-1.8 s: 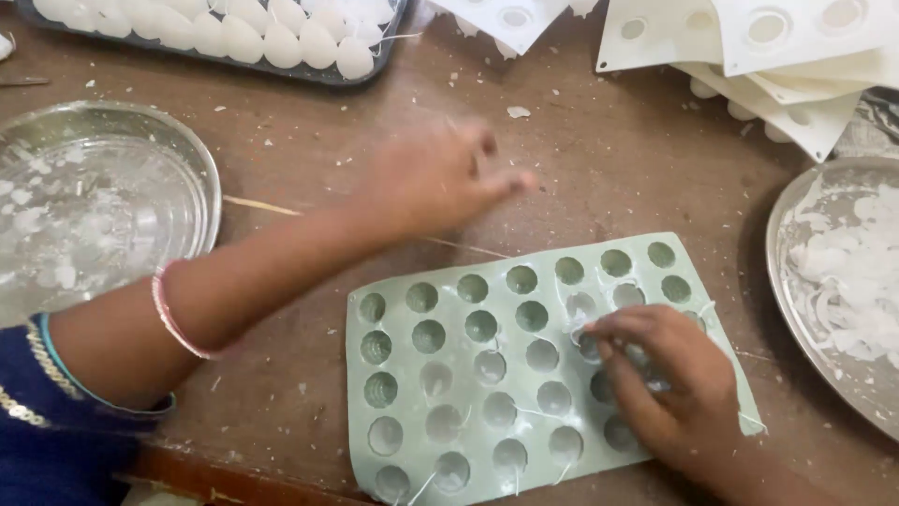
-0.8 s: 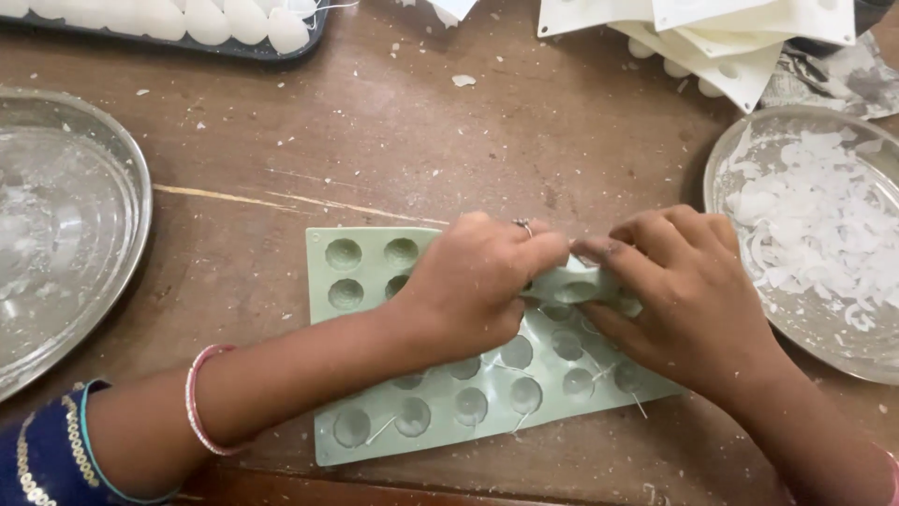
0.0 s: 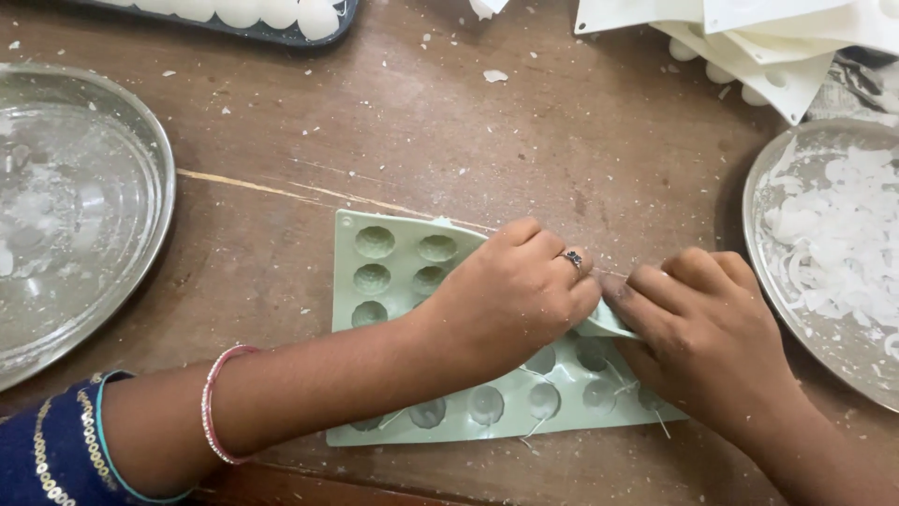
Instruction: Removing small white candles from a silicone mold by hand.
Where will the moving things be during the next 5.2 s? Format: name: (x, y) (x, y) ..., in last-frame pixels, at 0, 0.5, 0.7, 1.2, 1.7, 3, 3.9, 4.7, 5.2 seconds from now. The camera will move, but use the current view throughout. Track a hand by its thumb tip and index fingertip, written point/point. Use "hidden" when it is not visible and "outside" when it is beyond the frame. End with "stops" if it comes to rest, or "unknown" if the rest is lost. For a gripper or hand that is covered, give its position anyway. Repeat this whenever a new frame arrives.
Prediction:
small white candle: hidden hidden hidden (579, 247) (593, 262) (613, 279) (648, 292) (642, 281) (632, 287)
left hand: (565, 303)/(562, 298) (557, 303)/(558, 304) (552, 302)/(559, 300) (545, 259)/(554, 189) (558, 279)/(566, 233) (561, 280)/(564, 235) (561, 280)/(564, 231) (571, 315)/(567, 231) (570, 316)/(567, 230)
right hand: (625, 337)/(613, 288) (629, 328)/(613, 307) (625, 324)/(614, 306) (594, 282)/(628, 223) (596, 288)/(616, 248) (601, 301)/(623, 260) (617, 303)/(619, 251) (629, 286)/(628, 266) (619, 298)/(619, 270)

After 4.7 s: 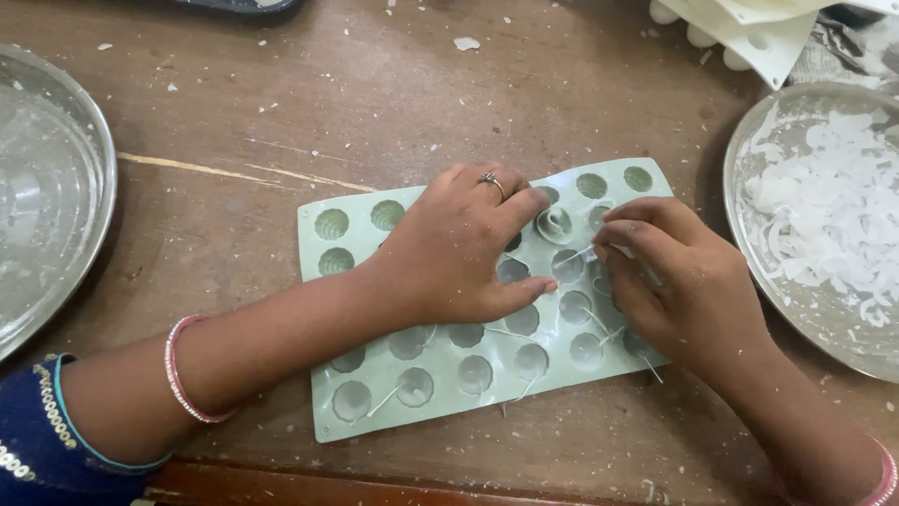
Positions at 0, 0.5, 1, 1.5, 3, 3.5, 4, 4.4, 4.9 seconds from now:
green silicone mold: (478, 297) (476, 297) (474, 295) (471, 293) (504, 276) stops
small white candle: (618, 252) (609, 257) (593, 261) (574, 258) (584, 252) outside outside outside outside
left hand: (547, 288)/(542, 202) (546, 289)/(542, 200) (557, 289)/(562, 246) (547, 278)/(549, 251) (592, 277)/(596, 202) (299, 23)/(266, 9) outside (331, 98)/(296, 80) (299, 11)/(294, 26)
right hand: (606, 257)/(604, 236) (595, 270)/(595, 240) (581, 287)/(598, 236) (569, 289)/(591, 231) (602, 288)/(597, 235) (587, 266)/(583, 241) (589, 267)/(586, 247) (577, 274)/(576, 250) (575, 263)/(572, 241)

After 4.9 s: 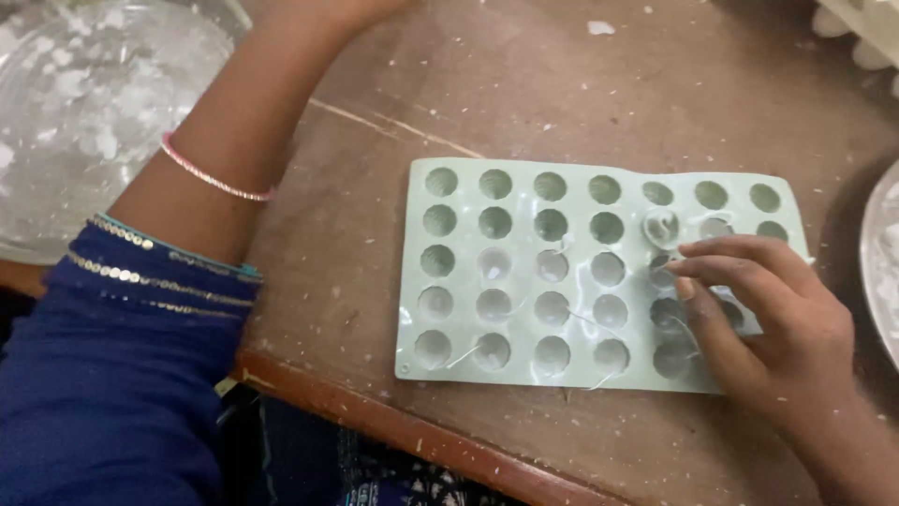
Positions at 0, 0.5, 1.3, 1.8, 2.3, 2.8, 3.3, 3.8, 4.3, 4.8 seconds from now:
green silicone mold: (604, 274) (604, 274) (584, 289) (605, 302) (591, 321) (585, 322) (581, 322) (574, 323) (572, 308) (581, 315)
small white candle: (716, 229) (716, 229) (715, 233) (755, 268) hidden hidden hidden (709, 322) (775, 281) (753, 274)
right hand: (679, 289)/(681, 266) (675, 295)/(673, 272) (748, 229)/(782, 207) (782, 265)/(800, 208) (702, 334)/(716, 234) (728, 314)/(721, 268) (740, 303)/(723, 263) (736, 310)/(716, 274) (745, 282)/(723, 247) (745, 287)/(731, 245)

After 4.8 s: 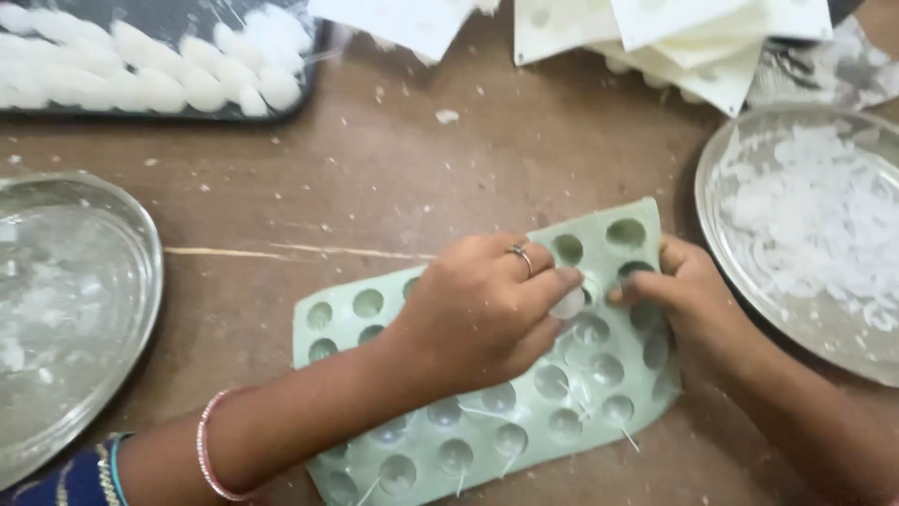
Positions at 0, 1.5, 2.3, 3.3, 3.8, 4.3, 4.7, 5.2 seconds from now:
green silicone mold: (494, 358) (490, 343) (486, 346) (480, 344) (483, 346) (481, 357) (488, 362) (458, 314)
small white candle: (567, 302) (216, 87) (227, 102) (215, 96) hidden hidden hidden hidden
left hand: (560, 307)/(572, 267) (225, 98)/(204, 70) (222, 99)/(209, 85) (418, 248)/(405, 267) (424, 273)/(410, 275) (430, 300)/(426, 274) (442, 315)/(452, 294) (402, 244)/(391, 234)
right hand: (622, 290)/(602, 256) (608, 274)/(598, 261) (607, 271)/(598, 257) (595, 267)/(593, 254) (582, 277)/(587, 261) (581, 282)/(584, 270) (582, 287)/(588, 282) (598, 267)/(598, 227)

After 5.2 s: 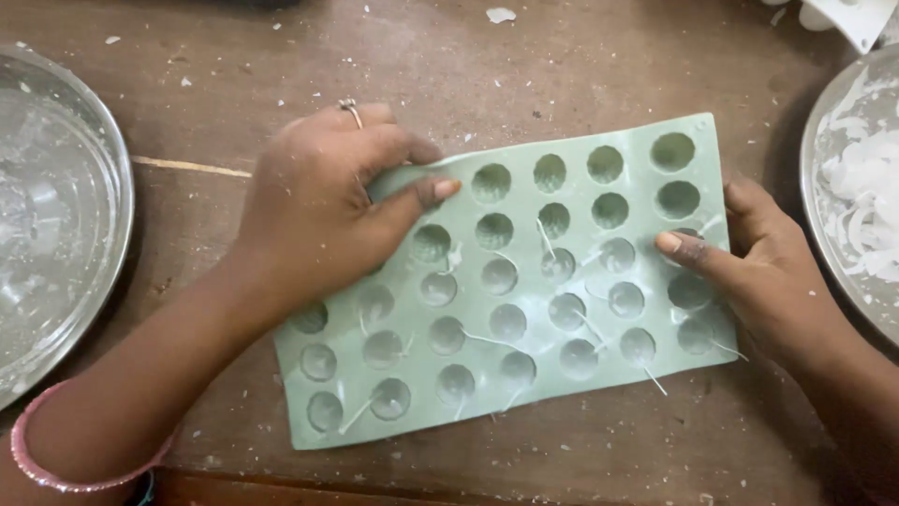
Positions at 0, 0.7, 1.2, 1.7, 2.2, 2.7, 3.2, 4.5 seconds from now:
green silicone mold: (501, 281) (488, 274) (452, 282) (467, 291) (465, 288) (465, 287) (463, 281) (475, 273)
small white candle: hidden (676, 247) hidden hidden hidden hidden hidden (556, 281)
left hand: (449, 197)/(435, 183) (434, 195)/(432, 166) (598, 300)/(621, 205) (583, 259)/(611, 226) (581, 255)/(619, 217) (581, 251)/(628, 218) (594, 252)/(622, 233) (545, 255)/(550, 216)
right hand: (669, 241)/(671, 192) (693, 258)/(670, 176) (630, 277)/(608, 241) (635, 298)/(645, 220) (652, 287)/(639, 227) (668, 287)/(638, 233) (657, 289)/(630, 262) (660, 254)/(642, 228)

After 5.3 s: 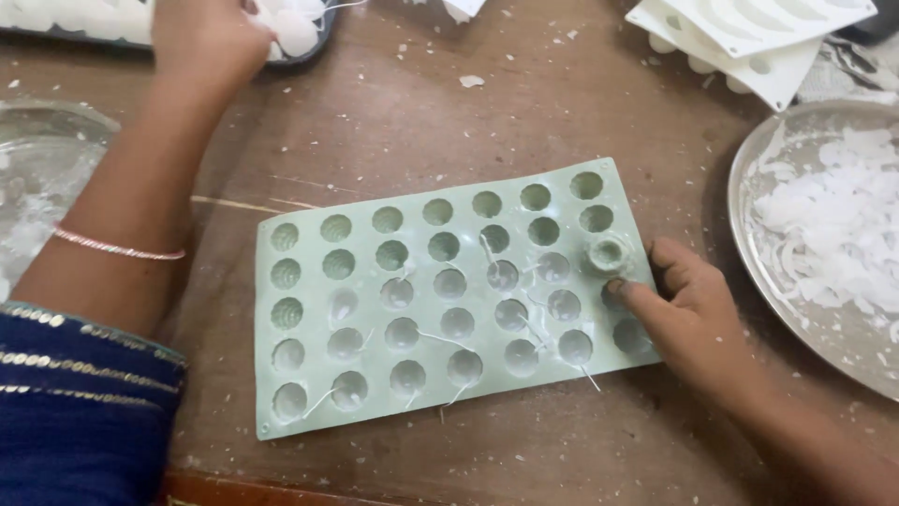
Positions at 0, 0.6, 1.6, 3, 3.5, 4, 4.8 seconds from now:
green silicone mold: (449, 288) (449, 288) (449, 288) (488, 317) (471, 299) (465, 294) (451, 292)
left hand: (263, 37)/(248, 19) (222, 24)/(203, 12) (206, 58)/(192, 43) (600, 268)/(562, 225) (568, 232)/(520, 170) (555, 249)/(528, 212) (540, 237)/(526, 182)
right hand: (620, 287)/(611, 269) (613, 287)/(602, 265) (613, 285)/(601, 257) (645, 272)/(644, 248) (627, 283)/(611, 272) (630, 286)/(612, 262) (630, 328)/(598, 297)

